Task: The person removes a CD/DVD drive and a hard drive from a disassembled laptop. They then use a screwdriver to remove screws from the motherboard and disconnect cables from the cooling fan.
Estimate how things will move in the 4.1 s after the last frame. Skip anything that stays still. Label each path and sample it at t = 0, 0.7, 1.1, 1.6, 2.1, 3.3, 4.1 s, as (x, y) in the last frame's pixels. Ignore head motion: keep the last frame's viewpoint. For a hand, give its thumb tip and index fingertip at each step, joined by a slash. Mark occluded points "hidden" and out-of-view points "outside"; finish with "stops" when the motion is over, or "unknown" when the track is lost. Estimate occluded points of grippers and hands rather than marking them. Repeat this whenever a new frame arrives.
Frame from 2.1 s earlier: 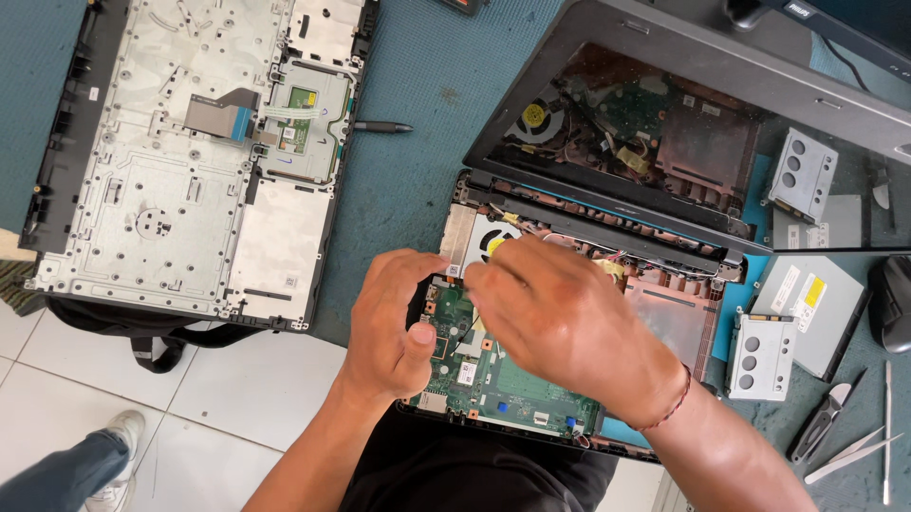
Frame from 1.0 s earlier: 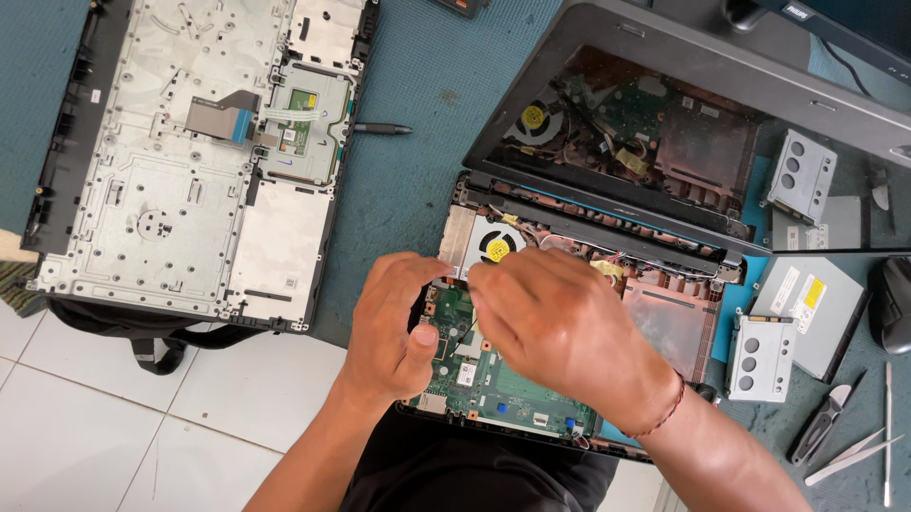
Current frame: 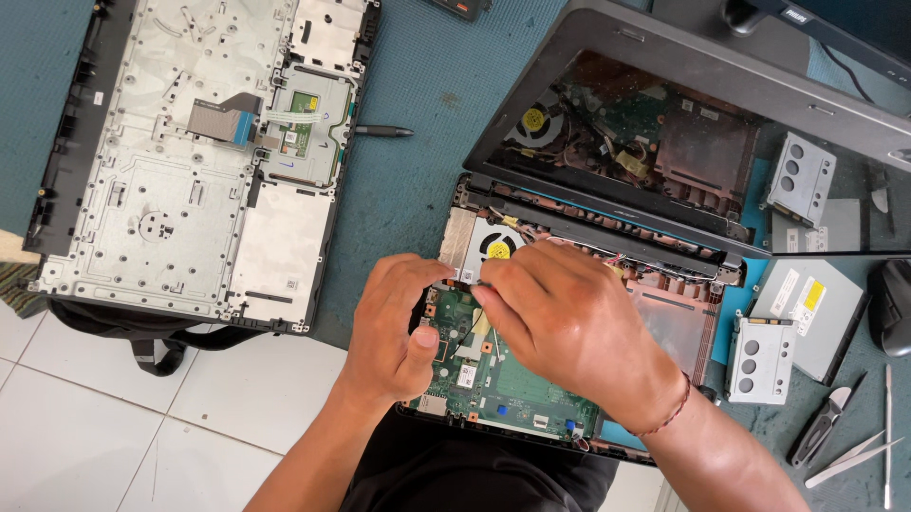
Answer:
black and red screwdriver: (477, 287) (490, 289) (543, 282) (602, 390) (608, 413) (565, 222) (541, 213)
left hand: (425, 332)/(454, 275) (422, 333)/(453, 277) (441, 322)/(450, 280) (534, 414)/(532, 400) (583, 439)/(574, 429) (484, 241)/(489, 205) (482, 245)/(484, 209)
right hand: (479, 285)/(493, 288) (490, 292)/(493, 283) (550, 278)/(564, 256) (630, 380)/(627, 376) (624, 406)/(627, 411) (542, 215)/(562, 221) (521, 207)/(543, 211)

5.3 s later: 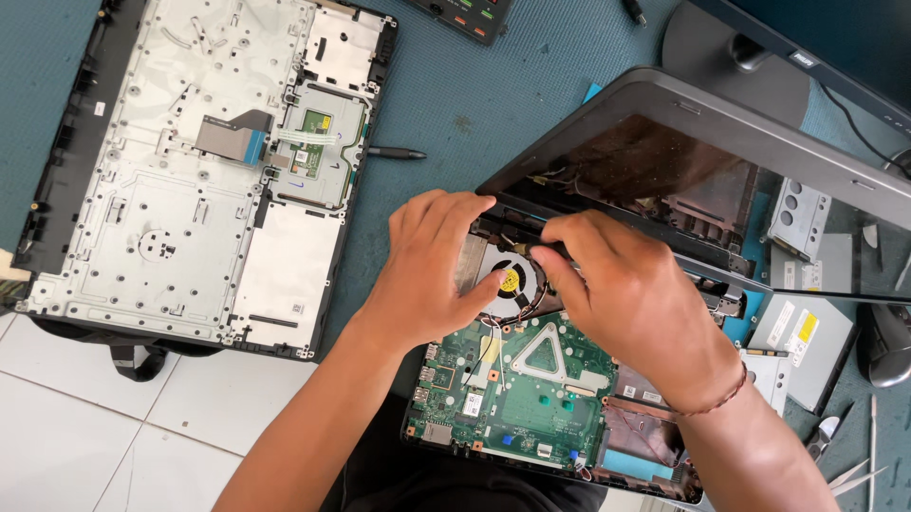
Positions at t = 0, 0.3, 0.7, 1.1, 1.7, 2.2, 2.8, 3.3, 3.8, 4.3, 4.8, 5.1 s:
left hand: (502, 270)/(491, 205) (501, 271)/(490, 203) (496, 274)/(485, 215) (496, 273)/(490, 217) (496, 271)/(490, 218) (496, 271)/(492, 219) (498, 273)/(493, 232) (500, 272)/(496, 240) stops
right hand: (540, 254)/(552, 244) (536, 256)/(555, 231) (540, 254)/(548, 242) (545, 255)/(541, 252) (544, 250)/(554, 242) (552, 261)/(540, 242) (546, 260)/(533, 247) (533, 248)/(550, 229) (554, 255)/(545, 239) (548, 252)/(554, 232) (548, 250)/(548, 233) (557, 250)/(542, 239)

